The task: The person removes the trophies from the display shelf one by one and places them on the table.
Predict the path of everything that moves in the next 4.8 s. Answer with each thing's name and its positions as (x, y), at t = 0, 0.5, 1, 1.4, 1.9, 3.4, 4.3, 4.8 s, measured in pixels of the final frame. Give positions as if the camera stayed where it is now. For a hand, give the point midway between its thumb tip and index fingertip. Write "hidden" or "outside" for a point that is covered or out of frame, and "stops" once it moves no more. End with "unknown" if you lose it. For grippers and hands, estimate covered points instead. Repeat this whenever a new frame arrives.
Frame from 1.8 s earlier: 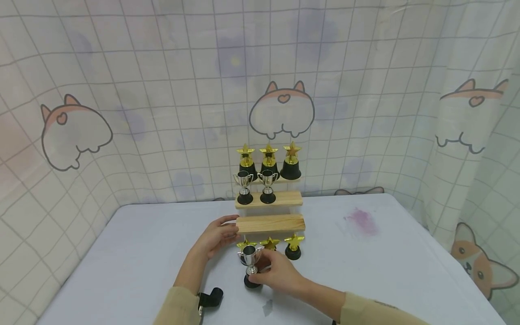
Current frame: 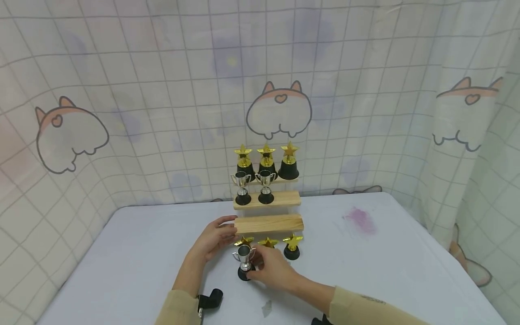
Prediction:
small silver cup trophy: (266, 188) (266, 188) (266, 188) (266, 188) (266, 188) (265, 187) (268, 189) (271, 203)
right hand: (246, 262) (257, 257) (265, 245) (268, 229) (275, 204) (264, 189) (266, 193) (268, 207)

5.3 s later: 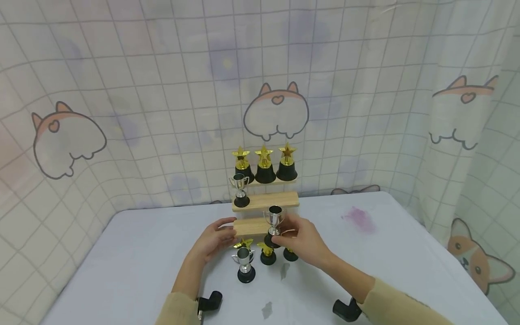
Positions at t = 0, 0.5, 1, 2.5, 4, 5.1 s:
small silver cup trophy: (274, 226) (275, 246) (272, 259) (269, 263) stops
right hand: (272, 229) (272, 248) (270, 260) (266, 264) stops

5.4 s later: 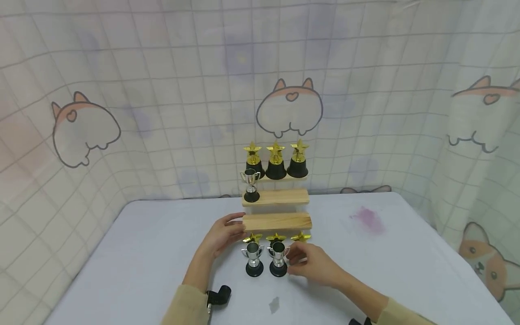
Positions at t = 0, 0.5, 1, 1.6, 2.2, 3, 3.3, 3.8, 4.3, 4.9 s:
small silver cup trophy: (251, 185) (251, 185) (251, 185) (251, 185) (251, 185) (249, 187) (250, 187) (257, 186) (264, 189) (278, 197)
right hand: (285, 259) (294, 247) (287, 215) (263, 189) (254, 188) (249, 191) (250, 191) (257, 191) (264, 194) (276, 203)

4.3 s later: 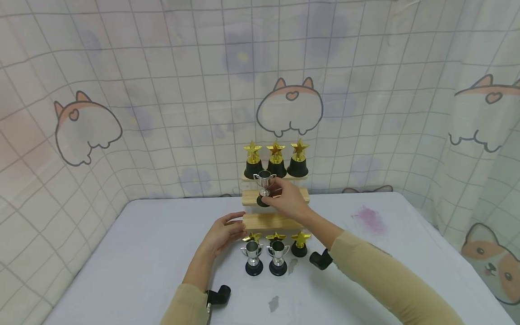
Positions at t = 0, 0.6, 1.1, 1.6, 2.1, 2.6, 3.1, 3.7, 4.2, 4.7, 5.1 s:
small silver cup trophy: (264, 189) (278, 196) (290, 203) (303, 218) (308, 243) (308, 259) stops
right hand: (263, 193) (275, 202) (287, 208) (299, 224) (304, 246) (303, 259) (303, 263) (299, 261) (300, 259) (301, 260) (315, 257)

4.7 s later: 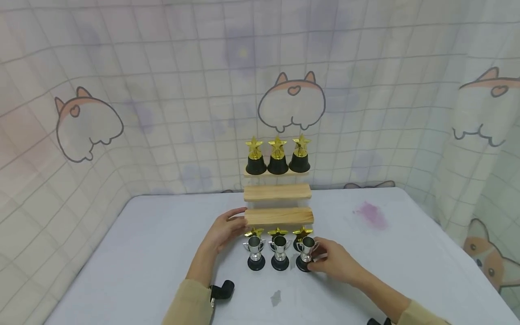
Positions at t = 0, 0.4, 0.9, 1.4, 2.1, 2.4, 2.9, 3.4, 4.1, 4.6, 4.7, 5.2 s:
large gold star trophy: (300, 155) (300, 155) (300, 155) (300, 155) (300, 155) (300, 155) (300, 154) (301, 155) (306, 162) (309, 169) (310, 169) (306, 183)
right hand: (304, 255) (317, 252) (322, 229) (312, 193) (307, 159) (300, 155) (299, 154) (299, 154) (304, 162) (308, 168) (308, 170) (304, 183)

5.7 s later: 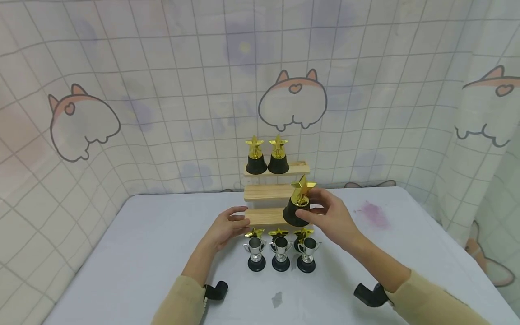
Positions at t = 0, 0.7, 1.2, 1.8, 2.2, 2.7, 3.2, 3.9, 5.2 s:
large gold star trophy: (299, 202) (286, 229) (279, 243) (268, 266) (265, 274) (262, 281) (259, 281) stops
right hand: (297, 202) (284, 226) (277, 238) (267, 260) (264, 268) (260, 274) (257, 274) (259, 272) (290, 220)

